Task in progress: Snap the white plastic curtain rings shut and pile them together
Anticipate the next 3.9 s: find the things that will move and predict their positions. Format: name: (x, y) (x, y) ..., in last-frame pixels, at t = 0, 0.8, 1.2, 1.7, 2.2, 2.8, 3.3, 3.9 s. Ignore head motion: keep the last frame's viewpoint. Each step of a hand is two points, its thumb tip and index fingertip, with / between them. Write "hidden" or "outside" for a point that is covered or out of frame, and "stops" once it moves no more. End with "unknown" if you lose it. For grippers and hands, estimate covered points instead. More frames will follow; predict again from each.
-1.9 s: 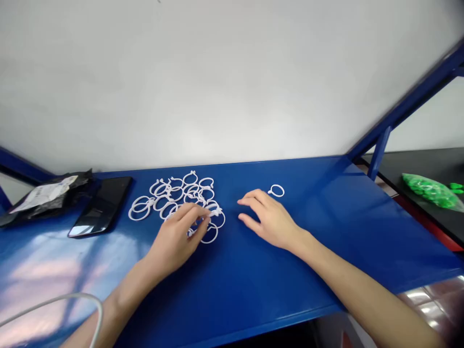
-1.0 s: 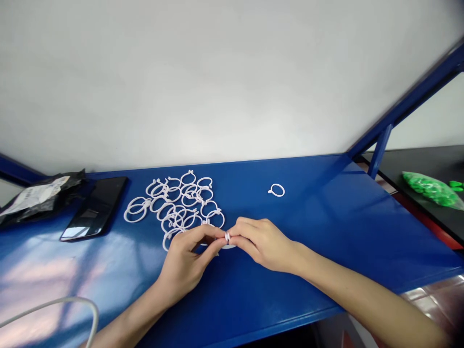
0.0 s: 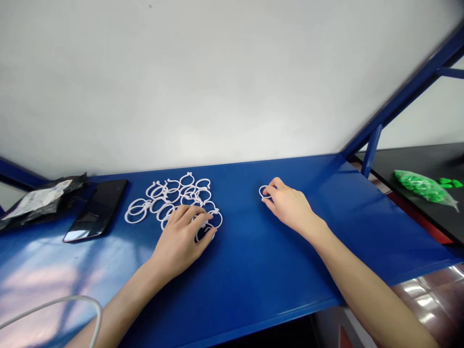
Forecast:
white plastic curtain ring: (214, 219) (223, 222) (222, 223) (220, 231) (224, 226) (223, 232) (236, 212) hidden
white plastic curtain ring: (205, 233) (205, 233) (205, 233) (205, 233) (205, 233) (205, 233) (205, 233) (203, 219)
left hand: (212, 225)/(213, 219) (212, 228)/(216, 218) (212, 226)/(220, 214) (222, 233)/(219, 227) (217, 228)/(217, 227) (219, 235)/(224, 234) (219, 228)/(213, 219) (201, 223)/(209, 214)
right hand: (267, 198)/(266, 195) (230, 232)/(231, 228) (229, 230)/(228, 229) (228, 232)/(224, 227) (228, 227)/(224, 225) (227, 235)/(223, 237) (235, 218)/(238, 217) (245, 207)/(246, 201)

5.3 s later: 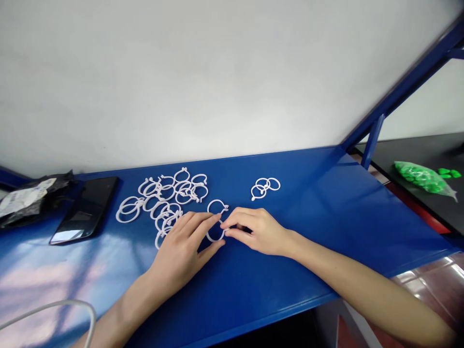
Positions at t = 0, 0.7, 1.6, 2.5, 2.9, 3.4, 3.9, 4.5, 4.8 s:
white plastic curtain ring: (215, 231) (213, 233) (217, 234) (241, 184) stops
white plastic curtain ring: (216, 207) (216, 207) (216, 207) (222, 218) (222, 227) (219, 241) (220, 236) (259, 184) hidden
left hand: (221, 236)/(222, 218) (210, 227)/(216, 222) (216, 233)/(220, 241) (218, 226)/(221, 229) (217, 230)/(222, 230) (210, 240)/(221, 249) (211, 238)/(219, 247) (200, 217)/(186, 214) (187, 213)/(182, 215)
right hand: (226, 233)/(221, 230) (223, 241)/(223, 230) (222, 238)/(223, 242) (240, 207)/(238, 199) (227, 227)/(226, 227) (224, 242)/(227, 244) (223, 238)/(229, 242) (256, 185)/(260, 186) (245, 200)/(247, 194)

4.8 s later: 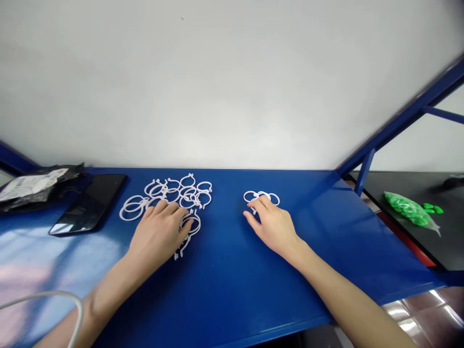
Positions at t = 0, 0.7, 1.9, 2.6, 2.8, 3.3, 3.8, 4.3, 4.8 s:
white plastic curtain ring: hidden (218, 242) (227, 230) (251, 189) stops
left hand: (189, 217)/(184, 219) (219, 243)/(218, 250) (212, 236)/(218, 231) (211, 238)/(221, 237) (216, 244)/(224, 244) (215, 234)/(213, 233) (220, 240)/(216, 236) (219, 239)/(220, 239) (217, 243)/(224, 243)
right hand: (246, 211)/(248, 206) (223, 245)/(223, 243) (227, 237)/(227, 236) (226, 237)/(223, 225) (222, 244)/(220, 242) (221, 246)/(224, 242) (222, 243)/(220, 240) (222, 243)/(222, 242) (222, 245)/(221, 245)

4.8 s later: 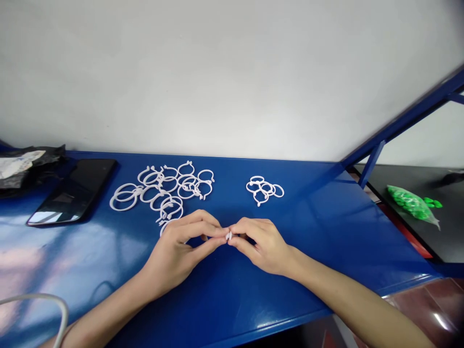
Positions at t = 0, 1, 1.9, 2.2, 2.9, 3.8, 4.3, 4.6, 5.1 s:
white plastic curtain ring: (228, 235) (228, 234) (234, 216) (267, 186) (271, 180) stops
white plastic curtain ring: hidden hidden hidden hidden (210, 234) (225, 235) (227, 243) (241, 205) (261, 185)
left hand: (223, 237)/(231, 238) (223, 234)/(228, 235) (205, 217)/(212, 216) (181, 217)/(188, 215) (209, 224)/(204, 230) (220, 235)/(222, 237) (222, 242)/(228, 246) (189, 207)/(199, 206) (187, 202)/(185, 204)
right hand: (229, 240)/(227, 240) (231, 237)/(226, 237) (234, 225)/(234, 223) (263, 189)/(264, 185) (225, 240)/(224, 226) (228, 238)/(222, 237) (229, 243)/(225, 245) (241, 212)/(240, 213) (241, 214)/(240, 201)

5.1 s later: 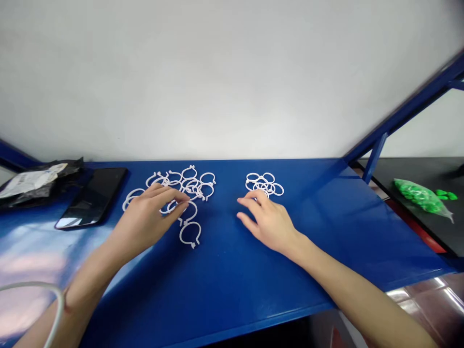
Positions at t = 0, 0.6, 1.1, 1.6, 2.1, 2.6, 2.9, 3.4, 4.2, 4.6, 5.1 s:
white plastic curtain ring: (187, 210) (226, 239) (223, 228) (227, 238) (226, 224) (261, 191) hidden hidden hidden hidden hidden
white plastic curtain ring: hidden hidden hidden hidden hidden (175, 206) (197, 209) (224, 231) (226, 234) (228, 244) (262, 184)
left hand: (189, 203)/(188, 205) (214, 222)/(219, 224) (220, 229)/(221, 228) (221, 238)/(224, 243) (208, 224)/(217, 222) (176, 205)/(178, 206) (196, 213)/(203, 211) (216, 229)/(220, 231) (220, 235)/(223, 238) (222, 244)/(226, 250) (179, 225)/(198, 234)
right hand: (240, 212)/(239, 200) (226, 230)/(225, 229) (224, 231)/(223, 229) (230, 239)/(225, 241) (229, 229)/(229, 229) (257, 193)/(261, 187) (238, 216)/(237, 203) (229, 232)/(227, 230) (227, 236)/(226, 238) (229, 245)/(228, 249) (260, 188)/(259, 188)

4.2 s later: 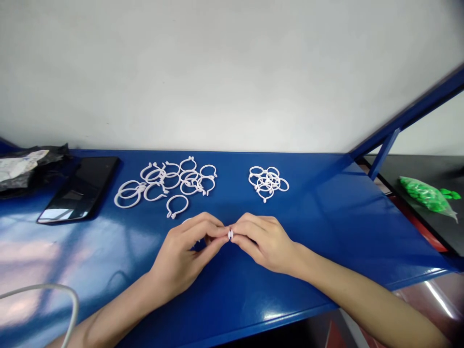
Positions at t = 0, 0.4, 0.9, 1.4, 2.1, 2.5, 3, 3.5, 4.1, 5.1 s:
white plastic curtain ring: (231, 234) (233, 245) (269, 179) hidden hidden hidden hidden hidden hidden hidden
white plastic curtain ring: (190, 229) (190, 229) (190, 229) (199, 236) (230, 232) (229, 231) (230, 238) (260, 185) hidden hidden
white plastic curtain ring: (207, 184) (207, 184) (207, 184) (207, 184) (207, 184) (207, 184) (207, 184) (207, 184) (213, 209) (231, 238)
left hand: (225, 234)/(228, 238) (227, 245)/(231, 252) (178, 222)/(199, 232) (205, 242)/(207, 239) (221, 233)/(226, 234) (226, 233)/(227, 232) (224, 241)/(230, 243) (204, 201)/(212, 187) (211, 216)/(212, 219) (227, 240)/(232, 246)
right hand: (232, 237)/(230, 238) (235, 246)/(233, 249) (267, 184)/(265, 183) (260, 189)/(258, 187) (232, 239)/(230, 229) (228, 236)/(231, 236) (234, 240)/(230, 243) (256, 191)/(256, 191) (250, 204)/(248, 194) (235, 240)/(230, 242)

